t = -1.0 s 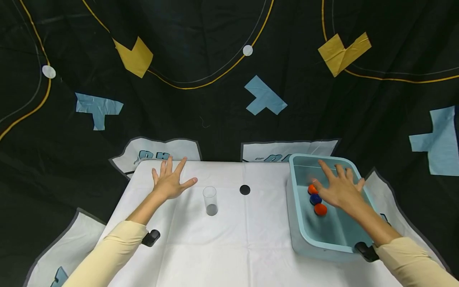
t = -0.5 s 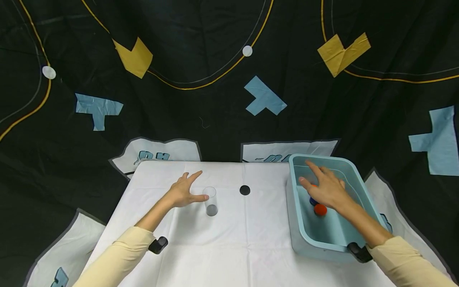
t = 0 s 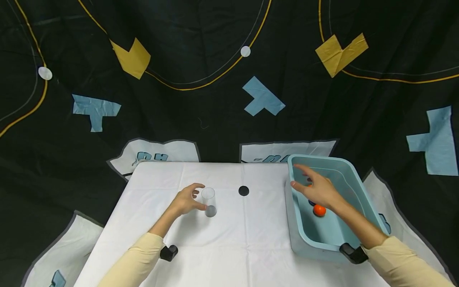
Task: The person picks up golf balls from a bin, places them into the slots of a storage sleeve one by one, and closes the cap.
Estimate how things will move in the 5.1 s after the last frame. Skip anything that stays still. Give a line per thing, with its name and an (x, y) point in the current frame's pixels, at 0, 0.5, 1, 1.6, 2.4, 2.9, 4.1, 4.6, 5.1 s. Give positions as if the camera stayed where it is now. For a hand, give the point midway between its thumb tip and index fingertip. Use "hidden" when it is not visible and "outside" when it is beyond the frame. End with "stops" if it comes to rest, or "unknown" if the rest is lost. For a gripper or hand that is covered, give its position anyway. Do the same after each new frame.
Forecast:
clear plastic golf ball sleeve: (209, 203) (209, 202) (209, 201) (211, 197) (214, 198) (215, 201) (217, 200) (219, 199) (225, 198)
orange golf ball: (319, 210) (319, 210) (319, 210) (319, 210) (319, 210) (319, 210) (319, 210) (321, 205) (312, 181)
left hand: (207, 197) (211, 201) (212, 199) (214, 193) (220, 195) (220, 198) (222, 197) (225, 197) (231, 196)
right hand: (294, 175) (297, 177) (299, 176) (313, 176) (325, 194) (324, 200) (321, 206) (320, 201) (309, 179)

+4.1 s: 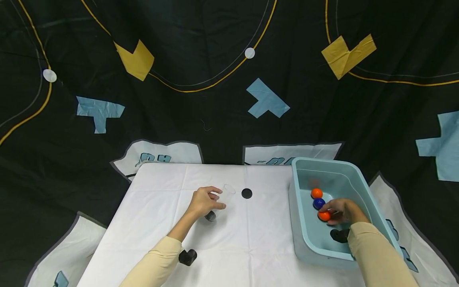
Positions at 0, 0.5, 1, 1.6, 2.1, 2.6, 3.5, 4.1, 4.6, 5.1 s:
clear plastic golf ball sleeve: (219, 203) (222, 202) (227, 201) (235, 199) (238, 198) (237, 198) (236, 197) (233, 199) stops
orange golf ball: (324, 215) (326, 210) (317, 186) (287, 175) (260, 185) (253, 188) (228, 208) (226, 209) stops
left hand: (224, 200) (228, 199) (234, 199) (241, 197) (245, 197) (245, 197) (243, 196) (240, 197) (237, 197) (237, 199)
right hand: (326, 210) (325, 206) (314, 183) (284, 173) (258, 183) (252, 185) (256, 180) (305, 170) (320, 184) (325, 195)

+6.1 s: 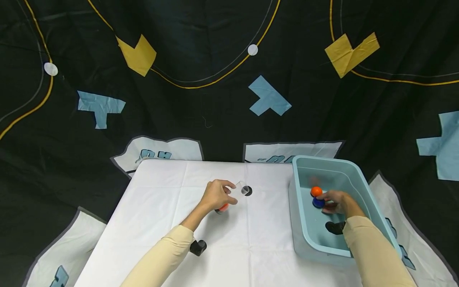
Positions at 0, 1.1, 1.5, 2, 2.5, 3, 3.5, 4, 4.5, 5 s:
blue golf ball: (318, 203) (304, 199) (304, 195) (306, 201) (310, 204) (310, 204) (315, 185) (296, 164) (266, 175) (256, 181)
right hand: (323, 199) (311, 198) (306, 195) (306, 199) (314, 202) (313, 200) (316, 181) (296, 160) (266, 171) (256, 177)

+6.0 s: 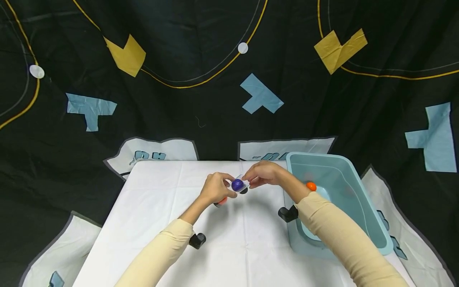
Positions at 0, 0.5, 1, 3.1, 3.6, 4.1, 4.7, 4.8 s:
clear plastic golf ball sleeve: (230, 191) (231, 192) (228, 193) stops
blue golf ball: (237, 185) (232, 190) (228, 191) stops
orange golf ball: (311, 187) (311, 187) (311, 187) (310, 187) (310, 188) (311, 181) (314, 166) (313, 164)
left hand: (237, 189) (238, 190) (235, 191) (229, 193) stops
right hand: (245, 179) (257, 169) (288, 158) (310, 188) (314, 187) (313, 179) (314, 164) (314, 161)

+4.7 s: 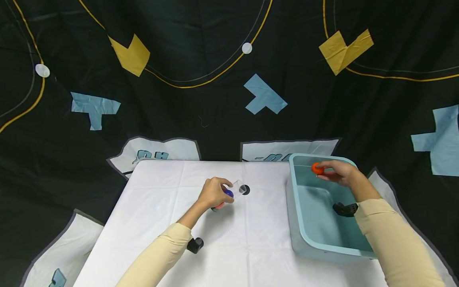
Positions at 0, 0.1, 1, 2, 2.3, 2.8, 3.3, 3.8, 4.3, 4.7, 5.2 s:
clear plastic golf ball sleeve: (227, 195) (227, 195) (230, 192) (230, 193) (225, 194) (214, 197) stops
orange golf ball: (219, 205) (220, 205) (222, 202) (223, 202) (218, 202) (208, 206) stops
blue golf ball: (228, 194) (229, 194) (231, 191) (232, 190) (226, 190) (216, 194) stops
orange golf ball: (318, 168) (317, 165) (260, 174) (240, 185) (235, 186) (224, 189) stops
left hand: (234, 194) (234, 194) (238, 191) (238, 190) (233, 191) (222, 195) stops
right hand: (318, 165) (317, 163) (260, 172) (246, 179) (246, 179) (248, 176) (244, 183) (246, 188) stops

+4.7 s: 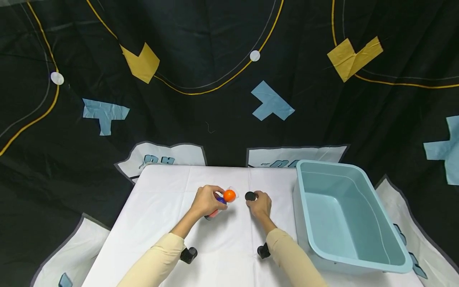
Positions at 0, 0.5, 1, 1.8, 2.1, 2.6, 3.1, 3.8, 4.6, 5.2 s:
clear plastic golf ball sleeve: (219, 203) (222, 204) (226, 203) (231, 203) (232, 202) (236, 206) stops
orange golf ball: (213, 213) (215, 213) (220, 213) (224, 213) (225, 212) (231, 215) stops
blue golf ball: (221, 201) (223, 201) (228, 200) (233, 200) (234, 200) (238, 203) (242, 206) stops
orange golf ball: (229, 195) (231, 196) (235, 194) (240, 195) (241, 194) (245, 197) (248, 201) stops
round black cap: (250, 196) (249, 196) (254, 184) (256, 190) (255, 190) (253, 192) (255, 195) (252, 195) stops
left hand: (228, 201) (230, 202) (234, 201) (239, 201) (239, 200) (244, 204) (248, 207) stops
right hand: (252, 197) (250, 196) (255, 185) (257, 192) (254, 190) (251, 193) (253, 198) (250, 197) stops

